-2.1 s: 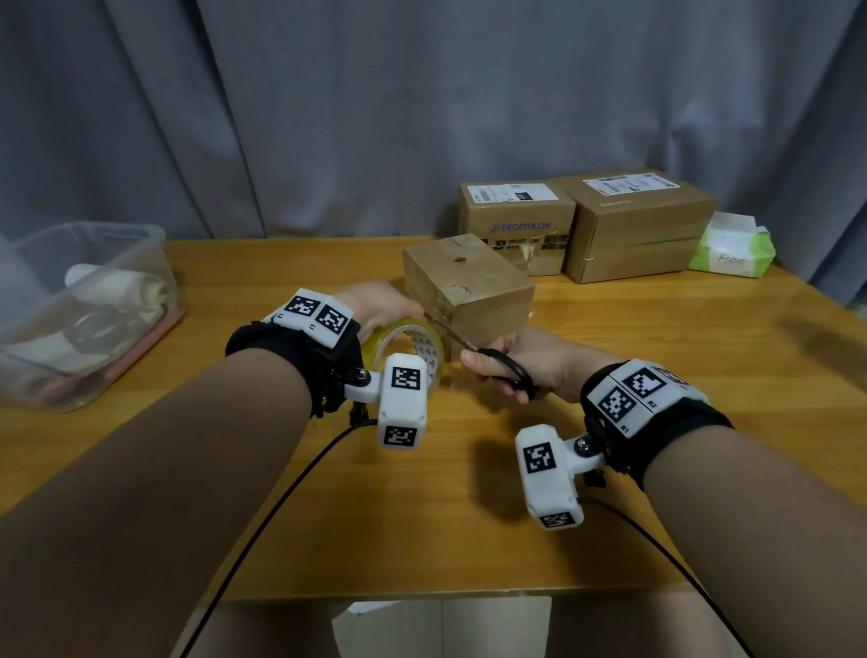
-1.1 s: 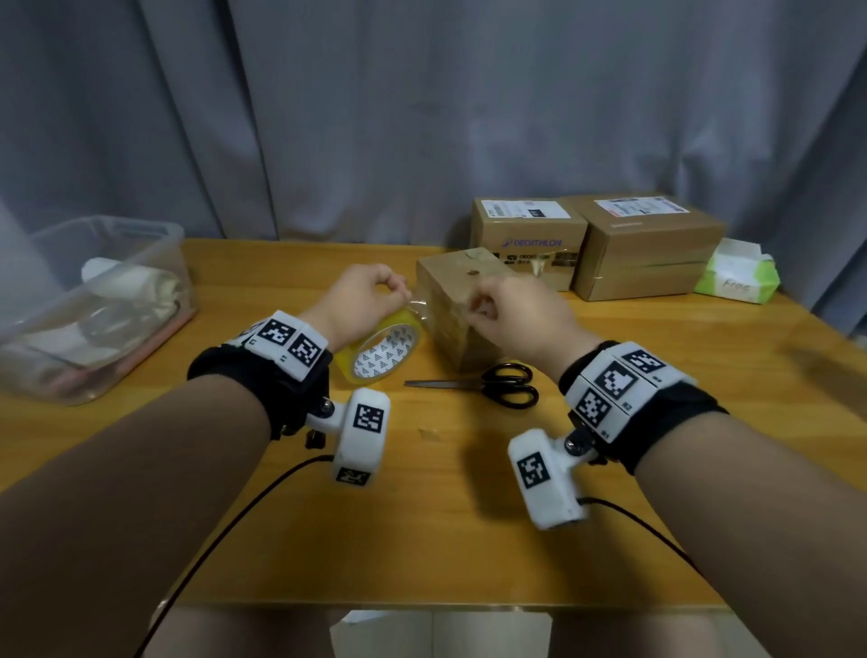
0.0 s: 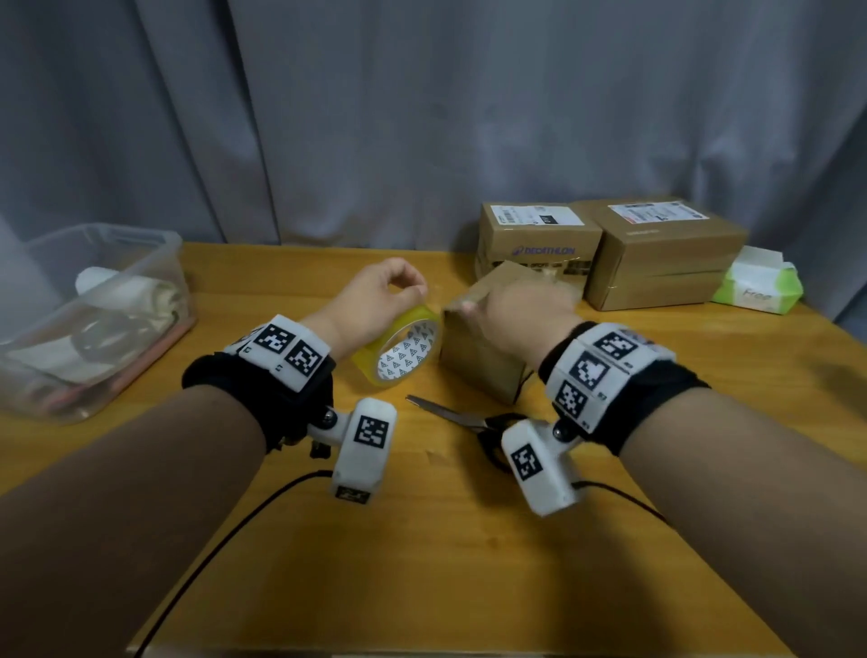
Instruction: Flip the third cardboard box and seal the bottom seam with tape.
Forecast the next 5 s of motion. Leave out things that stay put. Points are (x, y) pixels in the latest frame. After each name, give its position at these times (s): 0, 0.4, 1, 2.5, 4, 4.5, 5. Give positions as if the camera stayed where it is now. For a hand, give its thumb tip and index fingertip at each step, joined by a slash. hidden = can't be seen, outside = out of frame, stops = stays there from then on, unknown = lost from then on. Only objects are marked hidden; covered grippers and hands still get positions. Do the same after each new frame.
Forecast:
small brown cardboard box: (496, 336) (503, 338) (503, 338) (503, 338) (529, 311) (530, 308) (526, 334)
yellowish roll of clear tape: (400, 346) (421, 328) (415, 354) (418, 335) (390, 356) (403, 354) (412, 359)
left hand: (426, 286)/(428, 285) (456, 271)/(447, 253) (462, 319)/(447, 302) (459, 313)/(458, 293) (423, 347)/(423, 323) (440, 335)/(437, 308) (446, 338)/(436, 310)
right hand: (464, 294)/(504, 304) (450, 273)/(460, 285) (491, 268)/(499, 282) (469, 285)/(470, 270) (452, 292)/(461, 283) (465, 305)/(463, 282) (486, 280)/(476, 280)

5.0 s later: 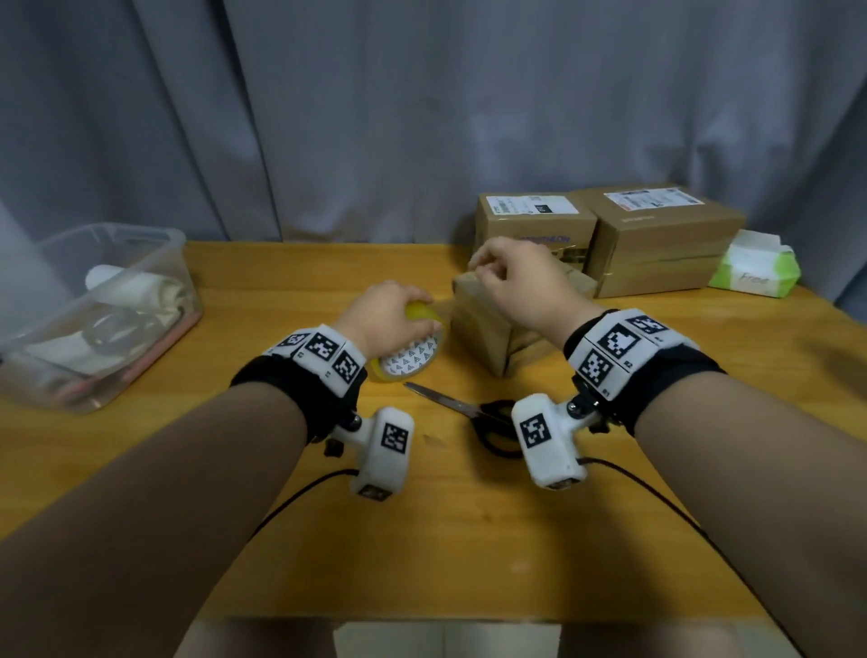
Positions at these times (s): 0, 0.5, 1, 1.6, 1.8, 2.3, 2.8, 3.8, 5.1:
yellowish roll of clear tape: (408, 346) (415, 375) (407, 370) (410, 348) (409, 347) (402, 335) (381, 350) (359, 336) (379, 354)
black-handled scissors: (475, 412) (473, 407) (520, 369) (518, 370) (503, 370) (486, 357) (491, 353) (477, 381) (477, 381)
left hand: (441, 324)/(431, 298) (439, 331)/(428, 295) (434, 300)/(414, 309) (435, 307)/(417, 326) (439, 310)/(423, 322) (433, 317)/(410, 323) (415, 326)/(398, 335) (390, 292)/(391, 294) (406, 303)/(405, 308)
right hand: (477, 266)/(468, 266) (498, 425)/(482, 385) (493, 381)/(512, 387) (493, 355)/(505, 398) (476, 353)/(488, 396) (458, 347)/(476, 377) (465, 365)/(482, 375) (441, 316)/(435, 263) (426, 296)/(436, 270)

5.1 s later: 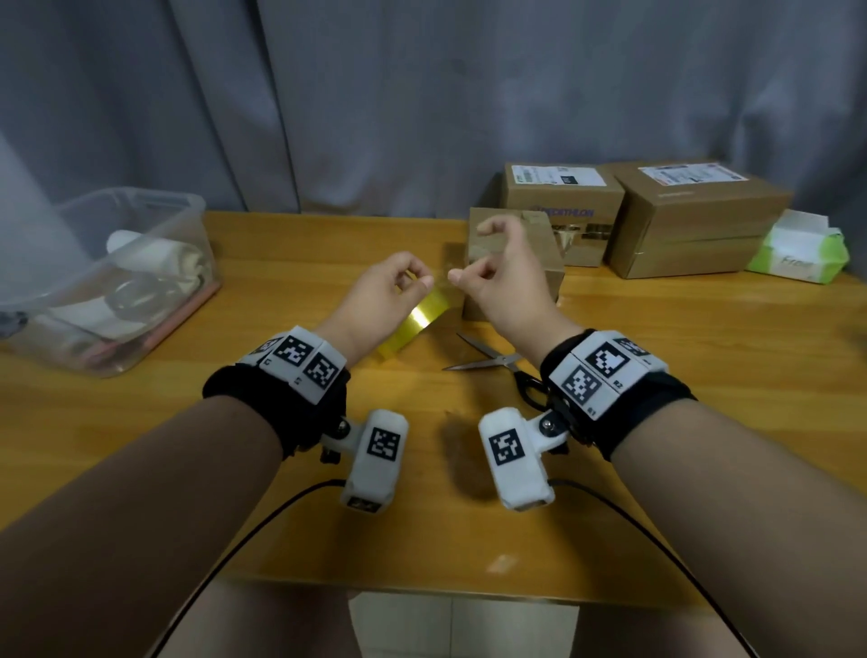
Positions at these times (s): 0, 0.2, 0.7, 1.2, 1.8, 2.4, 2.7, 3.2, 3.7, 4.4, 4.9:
small brown cardboard box: (515, 261) (515, 261) (515, 261) (499, 254) (473, 224) (473, 258) (491, 274) (487, 271) (494, 279) (482, 271) (482, 271)
yellowish roll of clear tape: (413, 320) (414, 328) (396, 319) (392, 273) (392, 273) (392, 273) (392, 273) (392, 273) (392, 273) (387, 151) (485, 141)
left hand: (432, 276)/(431, 280) (438, 279)/(434, 283) (409, 293)/(405, 271) (442, 272)/(425, 267) (435, 216)/(410, 215) (431, 223)/(416, 212) (485, 246)/(471, 226) (489, 256)/(466, 226) (445, 227)/(433, 234) (402, 154)/(383, 116) (451, 148)/(445, 149)
right hand: (453, 269)/(465, 241) (444, 275)/(438, 264) (493, 249)/(500, 268) (460, 254)/(515, 225) (489, 236)/(522, 213) (515, 230)/(519, 218) (518, 225)/(508, 223) (536, 280)/(493, 219) (484, 290)/(477, 239) (451, 160)/(450, 162) (486, 182)/(473, 158)

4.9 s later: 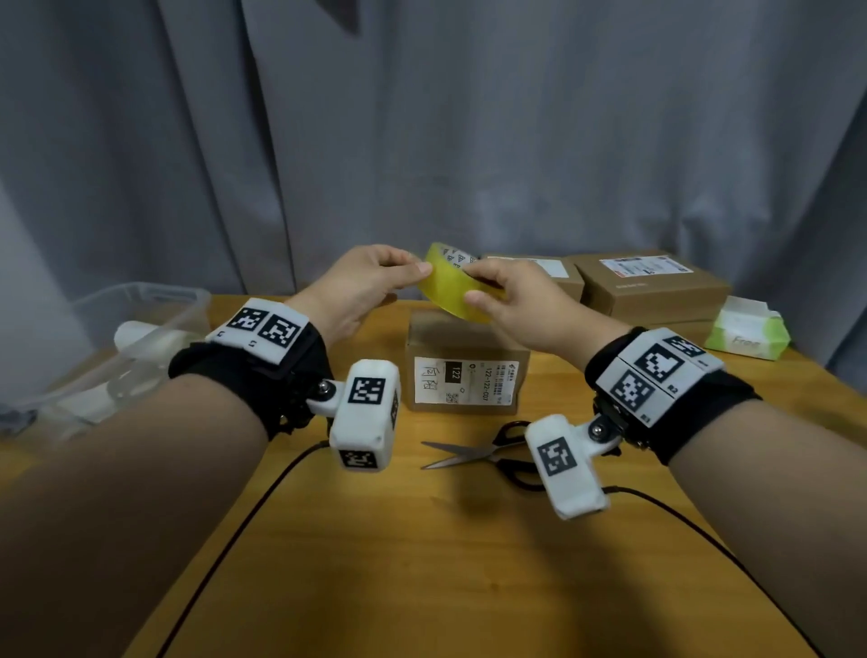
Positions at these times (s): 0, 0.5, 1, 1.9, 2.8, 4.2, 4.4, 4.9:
yellowish roll of clear tape: (457, 282) (498, 286) (469, 294) (461, 291) (462, 296) (506, 297) (510, 292) (570, 327)
left hand: (432, 265)/(427, 265) (416, 254)/(411, 264) (393, 309)/(390, 317) (394, 329)/(393, 337) (399, 313)/(405, 325) (482, 353)/(449, 308) (479, 355)/(451, 306) (477, 361)/(449, 307)
right hand: (463, 291)/(451, 270) (462, 246)/(501, 275) (436, 284)/(458, 275) (441, 262)/(436, 269) (436, 268)/(438, 266) (476, 261)/(490, 250) (484, 248)/(505, 259) (527, 302)/(555, 312)

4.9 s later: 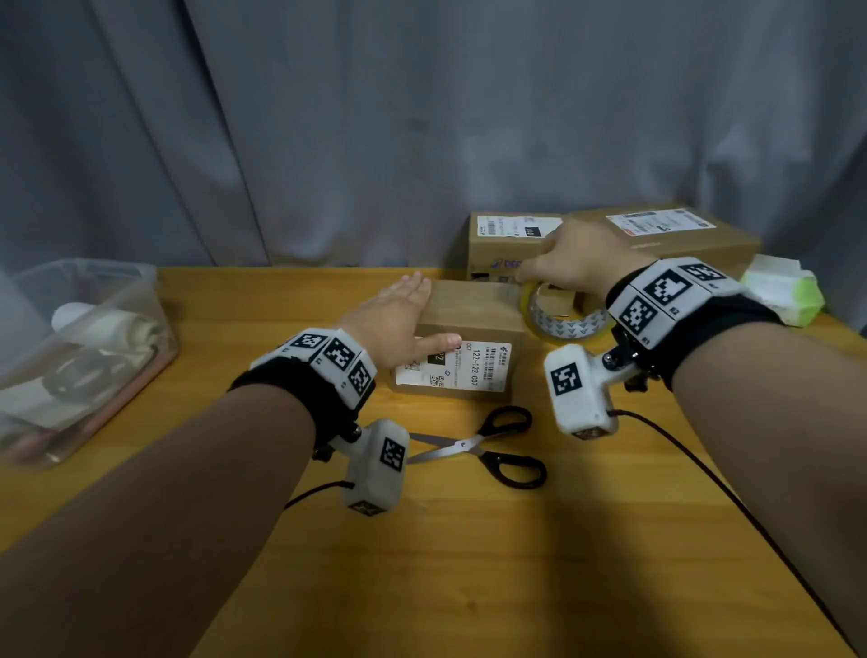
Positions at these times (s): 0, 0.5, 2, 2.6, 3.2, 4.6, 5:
small brown cardboard box: (461, 339) (469, 340) (406, 311) (413, 318) (423, 312) (437, 317) (459, 318)
yellowish roll of clear tape: (565, 303) (563, 332) (487, 233) (484, 238) (539, 271) (528, 314) (476, 245)
left hand: (458, 341)/(428, 277) (495, 345)/(475, 282) (429, 287)/(396, 246) (461, 310)/(420, 245) (442, 307)/(413, 244) (483, 334)/(479, 245) (456, 311)/(420, 254)
right hand: (517, 270)/(550, 281) (498, 293)/(536, 294) (428, 208)/(446, 202) (431, 185)/(456, 184) (487, 233)/(526, 246) (473, 268)/(519, 284) (448, 198)/(482, 221)

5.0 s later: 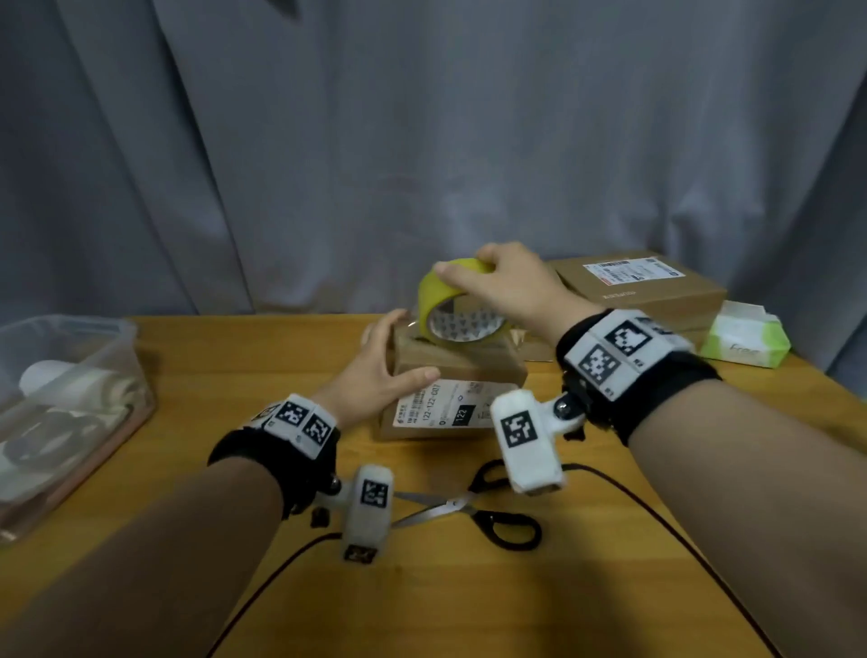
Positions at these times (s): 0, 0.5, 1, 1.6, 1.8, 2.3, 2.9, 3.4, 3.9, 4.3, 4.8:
small brown cardboard box: (450, 384) (437, 383) (447, 383) (453, 382) (457, 383) (460, 386) (443, 376) (416, 386) (420, 381) (415, 384) (427, 377)
yellowish roll of clear tape: (463, 304) (426, 309) (512, 314) (550, 321) (563, 357) (554, 386) (466, 283) (433, 284) (493, 292) (472, 291) (524, 338)
left hand: (445, 368)/(408, 308) (427, 367)/(398, 325) (423, 373)/(401, 323) (474, 379)/(437, 324) (477, 377)/(440, 325) (512, 392)/(493, 322) (453, 356)/(408, 301) (407, 333)/(386, 312) (415, 330)/(389, 295) (446, 373)/(406, 295) (450, 378)/(414, 295)
right hand: (435, 260)/(468, 280) (389, 271)/(429, 285) (474, 265)/(484, 270) (487, 297)/(533, 293) (497, 326)/(547, 343) (491, 341)/(531, 364) (451, 221)/(477, 254) (390, 245)/(418, 258) (447, 255)/(472, 270) (424, 259)/(455, 255) (453, 308)/(506, 315)

